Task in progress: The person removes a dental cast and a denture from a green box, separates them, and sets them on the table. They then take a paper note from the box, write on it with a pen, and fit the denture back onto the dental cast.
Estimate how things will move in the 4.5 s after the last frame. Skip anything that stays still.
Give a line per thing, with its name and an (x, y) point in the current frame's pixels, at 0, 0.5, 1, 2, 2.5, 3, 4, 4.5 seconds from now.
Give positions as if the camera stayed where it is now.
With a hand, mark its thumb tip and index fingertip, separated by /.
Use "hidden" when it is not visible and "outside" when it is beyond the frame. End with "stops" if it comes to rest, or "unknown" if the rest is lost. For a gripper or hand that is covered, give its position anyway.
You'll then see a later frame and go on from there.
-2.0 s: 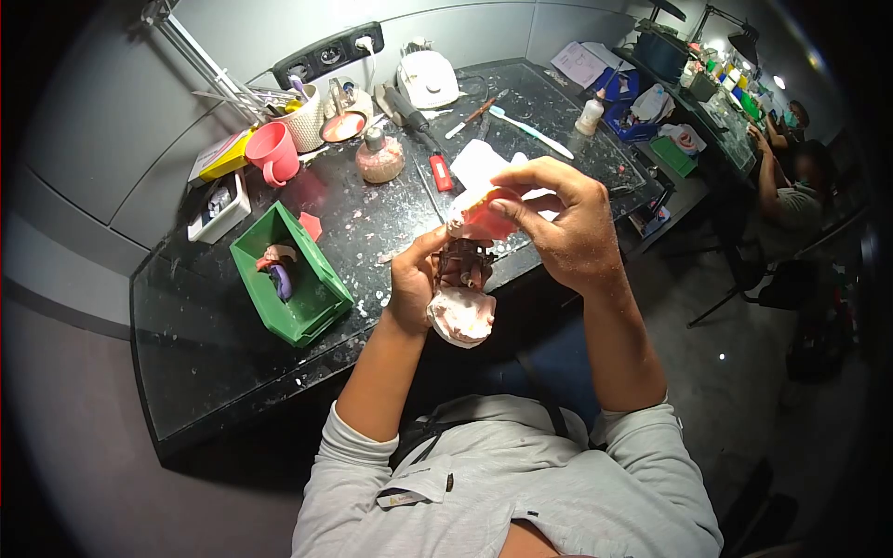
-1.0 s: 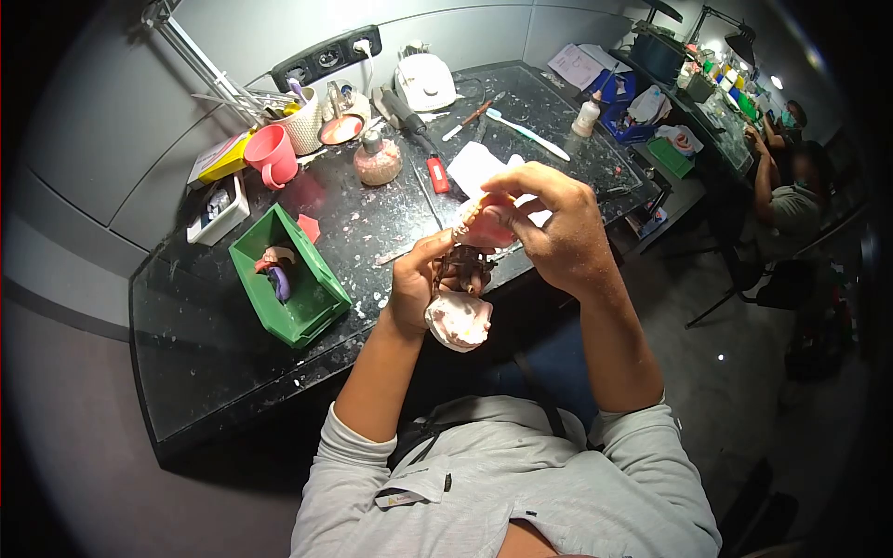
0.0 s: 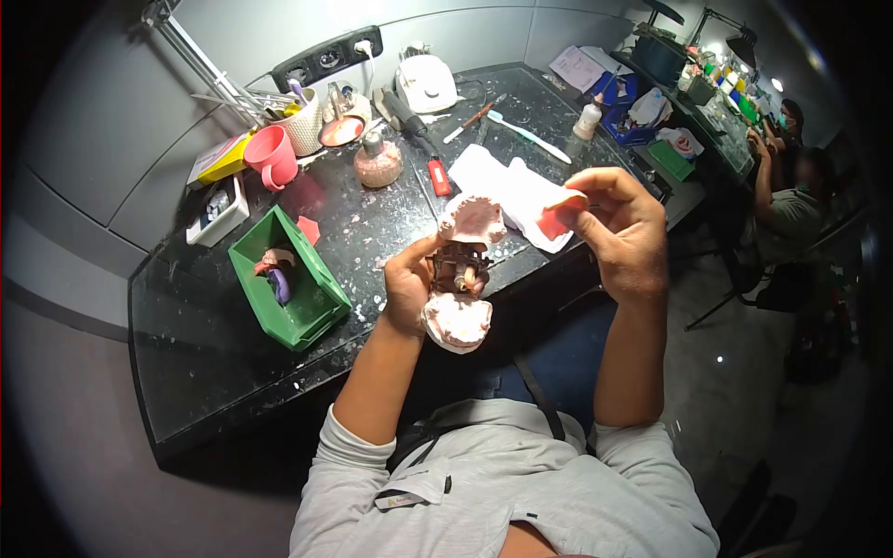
plaster dental casts on metal articulator: (462, 276) (453, 269) (461, 283) (529, 345) (528, 407) (506, 388) (570, 340) (610, 336)
pink wax denture: (561, 216) (584, 224) (487, 221) (575, 322) (572, 403) (542, 414) (592, 348) (619, 336)
green plastic bin: (287, 279) (287, 279) (287, 279) (287, 279) (287, 279) (287, 279) (287, 279) (295, 297)
left hand: (430, 230)/(471, 228) (418, 223)/(458, 212) (441, 231)/(479, 232) (532, 340)/(532, 320) (478, 395)/(497, 348) (441, 359)/(502, 344) (388, 369)/(355, 336) (286, 329)/(273, 311)
right hand: (564, 207)/(568, 184) (592, 207)/(589, 184) (503, 205)/(502, 186) (532, 341)/(560, 286) (519, 420)/(575, 365) (493, 414)/(545, 359) (549, 370)/(586, 300) (585, 364)/(630, 295)

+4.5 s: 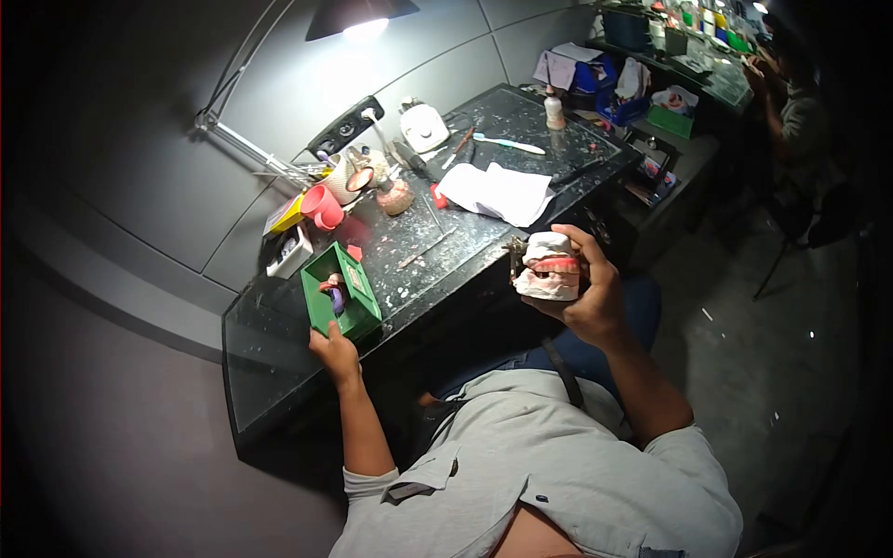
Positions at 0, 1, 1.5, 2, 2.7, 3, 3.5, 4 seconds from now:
plaster dental casts on metal articulator: (546, 266) (577, 261) (582, 262) (583, 265) (515, 317) (494, 324) (523, 349) (509, 363)
pink wax denture: (555, 265) (580, 258) (585, 260) (586, 262) (504, 292) (481, 293) (511, 322) (505, 332)
green plastic bin: (340, 294) (408, 293) (386, 292) (356, 294) stops
left hand: (334, 317)/(326, 306) (386, 320)/(374, 297) (371, 319)/(358, 302) (349, 315)/(329, 304) (476, 284)/(508, 274) (440, 280)/(482, 275) (469, 298)/(521, 304) (457, 308)/(506, 318)
right hand: (528, 294)/(555, 227) (551, 288)/(580, 219) (556, 287)/(588, 218) (558, 295)/(586, 221) (510, 345)/(518, 275) (513, 362)/(508, 298) (525, 318)/(522, 298) (520, 325)/(518, 313)

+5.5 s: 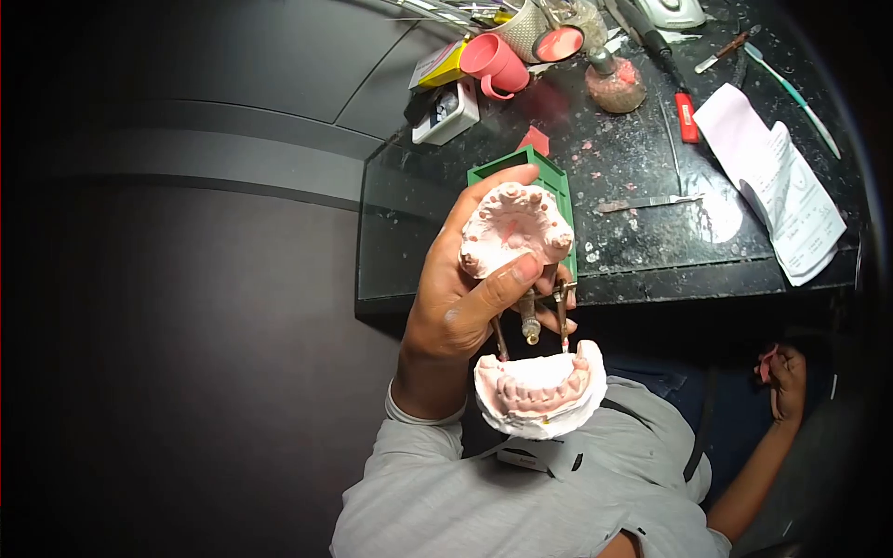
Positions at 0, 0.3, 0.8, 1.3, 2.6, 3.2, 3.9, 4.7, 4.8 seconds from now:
plaster dental casts on metal articulator: (527, 310) (529, 289) (542, 277) (506, 287) (526, 271) (532, 269) (539, 277) (535, 285) (544, 283)
pink wax denture: (766, 365) (766, 366) (766, 370) (764, 370) (764, 368) (764, 368) (765, 367) (801, 396) (801, 413)
left hand: (540, 256)/(532, 173) (543, 240)/(512, 153) (557, 231)/(533, 141) (530, 242)/(520, 138) (526, 229)/(495, 147) (516, 240)/(497, 152) (533, 254)/(514, 167) (526, 236)/(493, 149) (539, 232)/(501, 143)
right hand: (776, 349)/(770, 346) (774, 352)/(771, 346) (773, 356)/(771, 347) (773, 355)/(772, 347) (773, 353)/(772, 347) (774, 352)/(772, 347) (774, 352)/(772, 347) (805, 382)/(795, 371) (808, 378)/(792, 380)

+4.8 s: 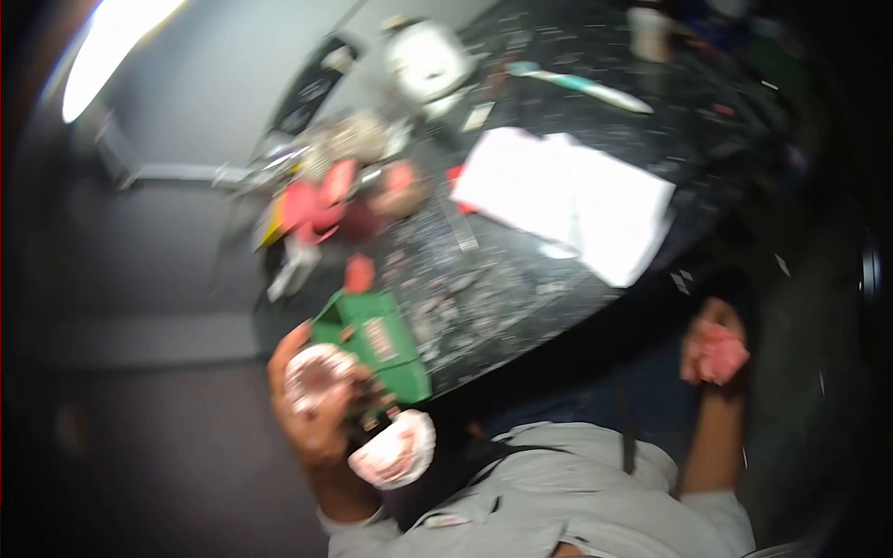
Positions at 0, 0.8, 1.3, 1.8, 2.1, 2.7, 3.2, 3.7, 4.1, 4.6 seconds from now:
plaster dental casts on metal articulator: (363, 412) (369, 435) (384, 447) (373, 451) (374, 454) (393, 437) (393, 433) (391, 439) (389, 447) (384, 453)
pink wax denture: (720, 354) (728, 362) (694, 353) (697, 350) (703, 346) (662, 340) stops
left hand: (340, 381)/(297, 321) (355, 407)/(309, 342) (374, 416)/(362, 376) (369, 417)/(365, 381) (364, 412)/(369, 380) (385, 411)/(377, 350) (385, 411)/(370, 342) (394, 413)/(371, 351) (398, 426)/(370, 365) (393, 433)/(364, 370)
right hand: (713, 320)/(691, 337) (759, 380)/(714, 305) (709, 360)/(684, 319) (711, 363)/(688, 318) (711, 356)/(692, 316) (661, 334)/(658, 322) (658, 327)/(655, 319) stops

